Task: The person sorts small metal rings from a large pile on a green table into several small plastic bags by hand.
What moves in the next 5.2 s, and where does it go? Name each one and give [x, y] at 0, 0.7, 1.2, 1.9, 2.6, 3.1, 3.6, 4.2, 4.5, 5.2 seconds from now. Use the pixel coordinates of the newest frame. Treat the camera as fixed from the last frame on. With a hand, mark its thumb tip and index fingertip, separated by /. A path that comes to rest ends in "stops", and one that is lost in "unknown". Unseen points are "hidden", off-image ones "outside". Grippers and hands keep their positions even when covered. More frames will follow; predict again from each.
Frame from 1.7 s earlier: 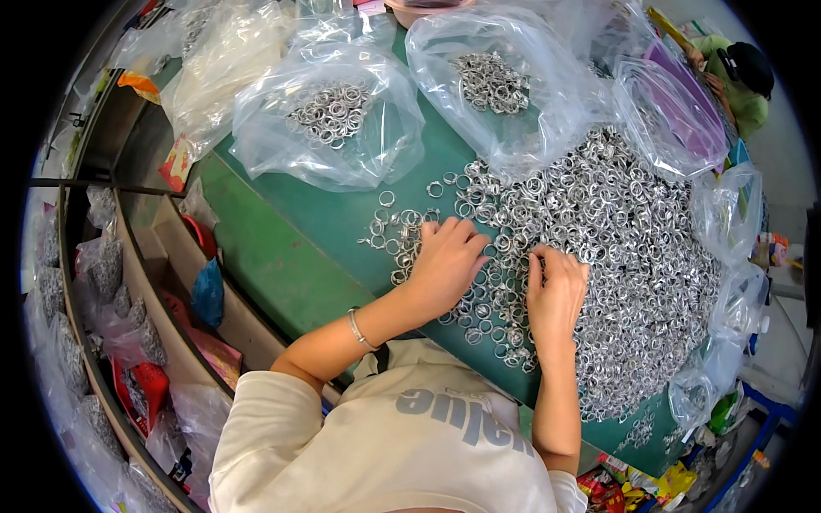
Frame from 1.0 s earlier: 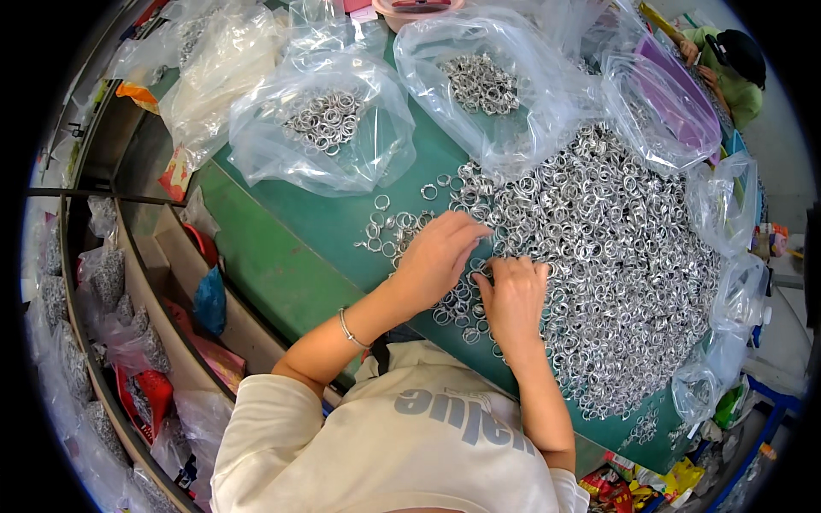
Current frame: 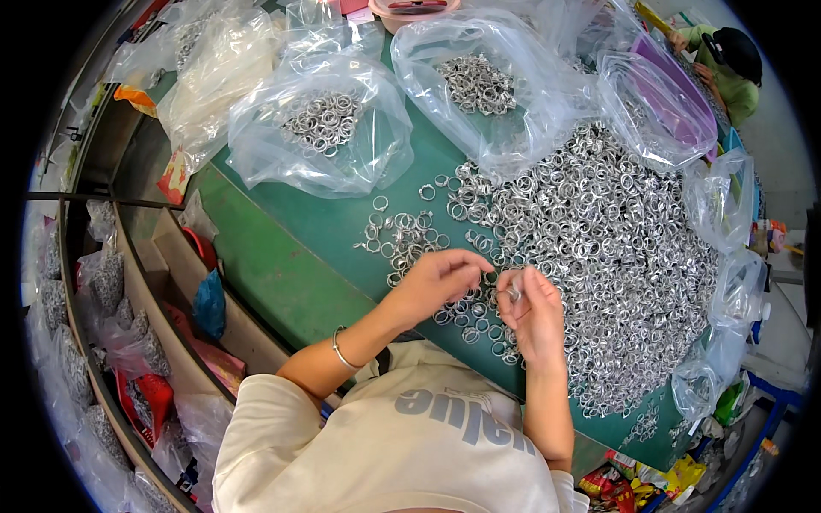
handful of silver rings: [516, 294] [518, 286] [519, 281] hidden hidden [504, 260] hidden hidden hidden [539, 260]
left hand: [478, 276]/[486, 269] [450, 278]/[456, 265] [461, 258]/[466, 240] [445, 230]/[443, 217] [426, 222]/[422, 218] [412, 212]/[408, 210] [416, 216]/[414, 212] [446, 236]/[449, 223] [439, 235]/[438, 228] [428, 225]/[439, 218]
right hand: [526, 266]/[511, 282] [468, 301]/[475, 296] [499, 264]/[503, 250] [478, 246]/[480, 228] [477, 243]/[484, 213] [487, 258]/[484, 249] [466, 252]/[469, 240] [483, 225]/[488, 213] [489, 248]/[488, 249] [550, 229]/[542, 241]

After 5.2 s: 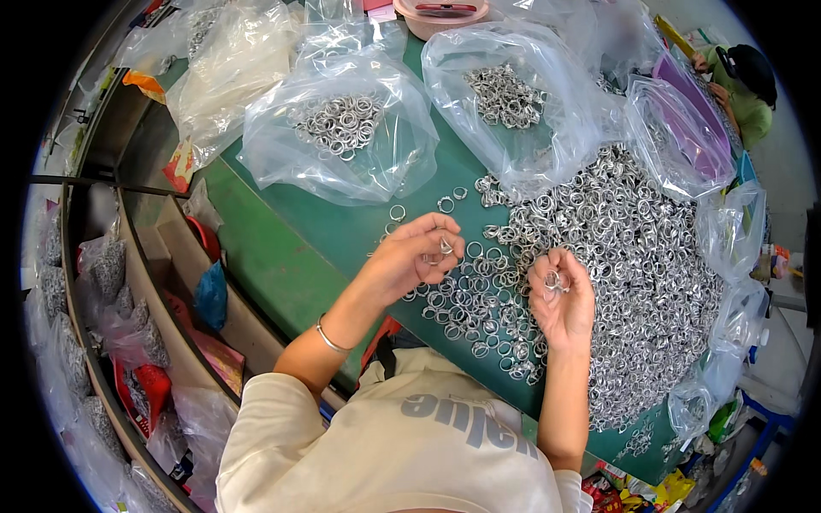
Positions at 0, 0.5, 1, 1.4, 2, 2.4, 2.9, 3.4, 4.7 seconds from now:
handful of silver rings: [554, 281] hidden hidden hidden [520, 289] [526, 300] [512, 299] [543, 340] [532, 329]
small bunch of silver rings: [439, 251] hidden hidden hidden [483, 263] [450, 269] hidden hidden hidden
left hand: [446, 238]/[457, 232] [479, 239]/[475, 229] [464, 236]/[463, 215] [463, 225]/[460, 216] [477, 246]/[486, 253] [487, 268]/[491, 264] [481, 294]/[481, 287] [482, 309]/[484, 304] [486, 290]/[501, 280]
right hand: [567, 251]/[558, 262] [502, 293]/[502, 275] [501, 279]/[503, 273] [493, 282]/[498, 263] [490, 274]/[486, 271] [496, 282]/[491, 283] [521, 288]/[514, 288] [516, 311]/[514, 314] [515, 298]/[500, 300]

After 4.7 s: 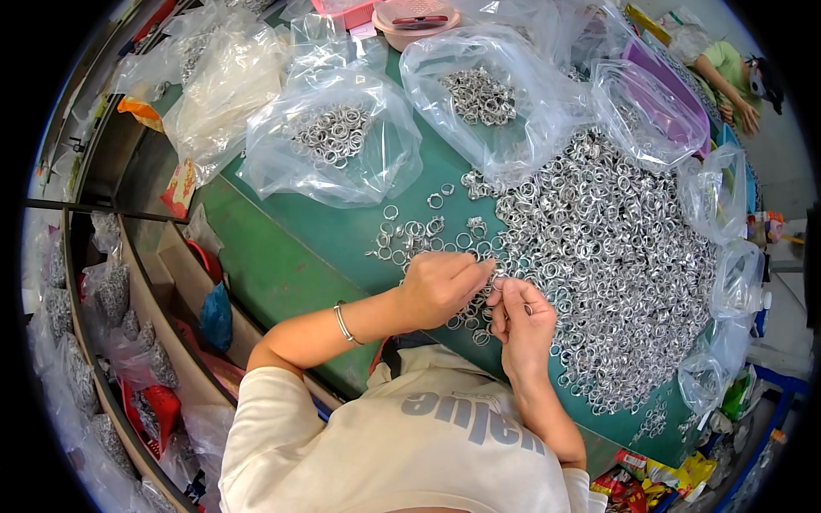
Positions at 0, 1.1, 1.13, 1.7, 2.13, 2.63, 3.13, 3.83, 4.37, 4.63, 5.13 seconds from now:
handful of silver rings: [529, 309] hidden hidden hidden hidden [549, 285] [555, 271] [548, 279] [549, 274] [572, 288] hidden
left hand: [480, 277]/[493, 263] [460, 227]/[457, 217] [458, 227]/[456, 218] [468, 238]/[473, 225] [455, 230]/[460, 221] [470, 237]/[468, 230] [494, 250]/[489, 239] [480, 238]/[486, 244] [470, 246]/[481, 243] [490, 258]/[489, 249] [469, 259]/[467, 252]
right hand: [509, 281]/[494, 285] [498, 279]/[497, 257] [498, 284]/[495, 262] [515, 270]/[520, 260] [499, 252]/[503, 244] [551, 278]/[550, 278] [538, 257]/[536, 248] [527, 265]/[529, 261] [552, 255]/[544, 248] [580, 255]/[568, 265] [502, 309]/[506, 299]

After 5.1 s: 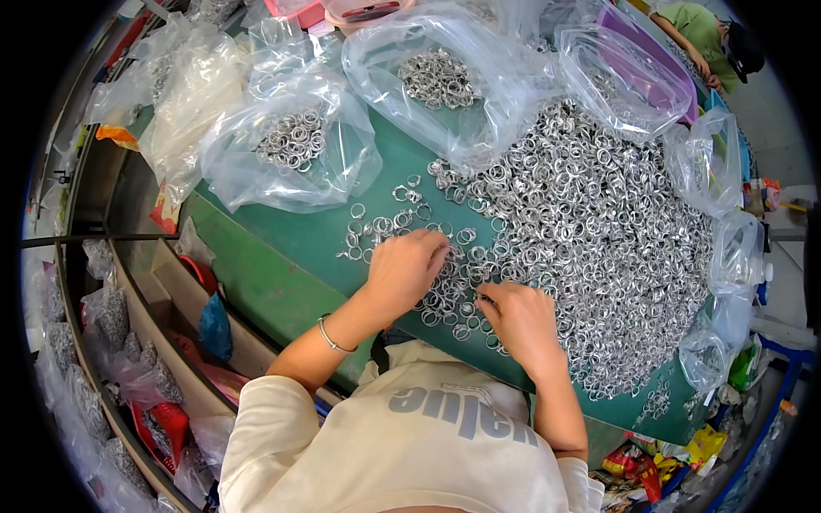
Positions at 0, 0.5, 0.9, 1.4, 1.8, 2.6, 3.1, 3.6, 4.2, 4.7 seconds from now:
handful of silver rings: hidden hidden hidden [536, 277] [534, 285] hidden hidden hidden hidden [523, 302]
left hand: [444, 251]/[441, 244] [421, 232]/[420, 224] [457, 248]/[461, 236] [460, 235]/[457, 228] [450, 256]/[452, 247] [433, 263]/[433, 249] [448, 274]/[449, 264] [446, 294]/[450, 279] [456, 290]/[460, 273] [459, 271]/[463, 251]
right hand: [483, 300]/[486, 289] [483, 288]/[488, 280] [481, 255]/[483, 252] [543, 245]/[528, 250] [509, 268]/[505, 265] [482, 286]/[490, 283] [517, 268]/[523, 260] [510, 291]/[512, 283] [490, 323]/[489, 302] [505, 291]/[502, 281]

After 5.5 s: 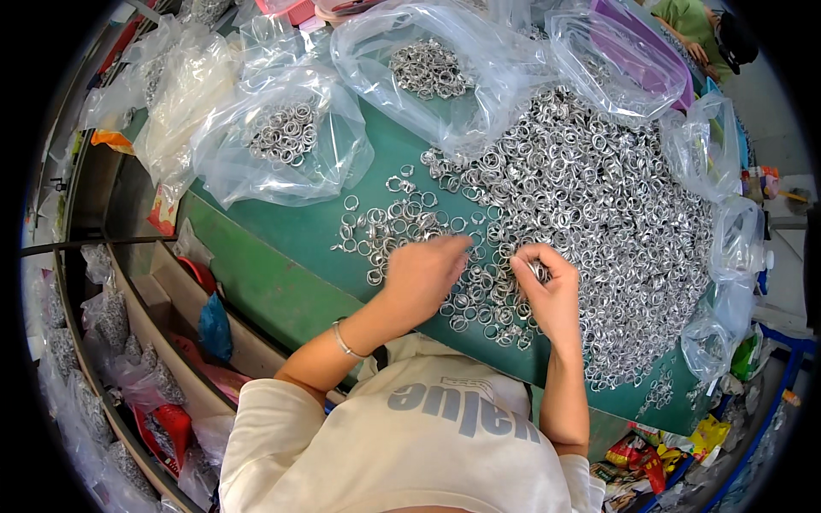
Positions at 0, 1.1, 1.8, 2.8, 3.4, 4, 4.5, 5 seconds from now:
handful of silver rings: [539, 271] [493, 239] hidden hidden [505, 265] [506, 301] [739, 209] hidden
small bunch of silver rings: hidden [429, 241] hidden [420, 221] [467, 277] hidden hidden hidden
left hand: [461, 257]/[464, 241] [449, 240]/[446, 244] [427, 229]/[443, 239] [420, 191]/[432, 208] [456, 246]/[483, 236] [516, 297]/[537, 278] [455, 273]/[467, 272] [485, 296]/[497, 274]
right hand: [514, 262]/[519, 264] [486, 237]/[488, 232] [478, 251]/[486, 241] [487, 253]/[490, 247] [523, 253]/[509, 237] [526, 263]/[504, 244] [758, 203]/[751, 190] [609, 279]/[617, 263]

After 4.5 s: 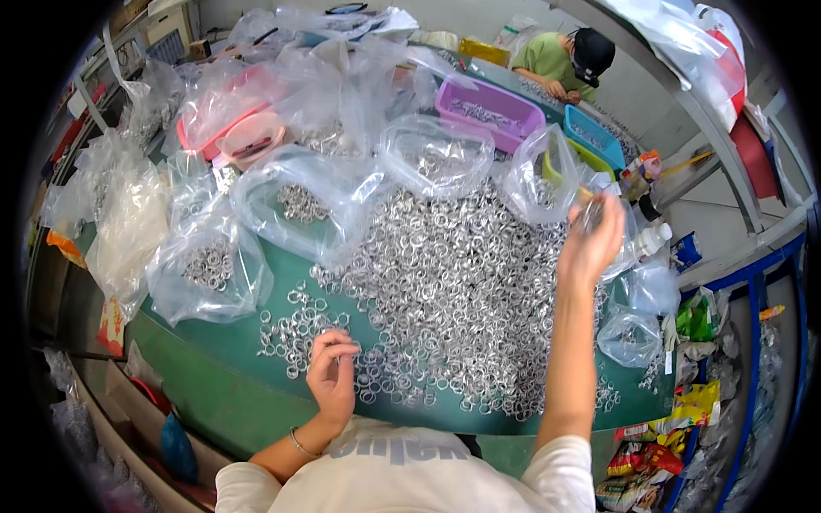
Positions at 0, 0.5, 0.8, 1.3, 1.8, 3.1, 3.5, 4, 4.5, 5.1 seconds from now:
left hand: [352, 354]/[359, 350] [389, 370]/[393, 350] [382, 376]/[384, 362] [335, 354]/[340, 347] [382, 350]/[381, 338] [351, 373]/[358, 353] [367, 377]/[367, 361] [360, 370]/[358, 361] [365, 375]/[364, 357] [352, 364]/[350, 359]
right hand: [607, 200]/[597, 194] [480, 325]/[483, 311] [402, 383]/[412, 353] [362, 386]/[351, 362] [416, 352]/[419, 347] [419, 357]/[419, 344] [420, 356]/[417, 345] [416, 350]/[416, 341] [397, 356]/[392, 346] [392, 365]/[390, 354]

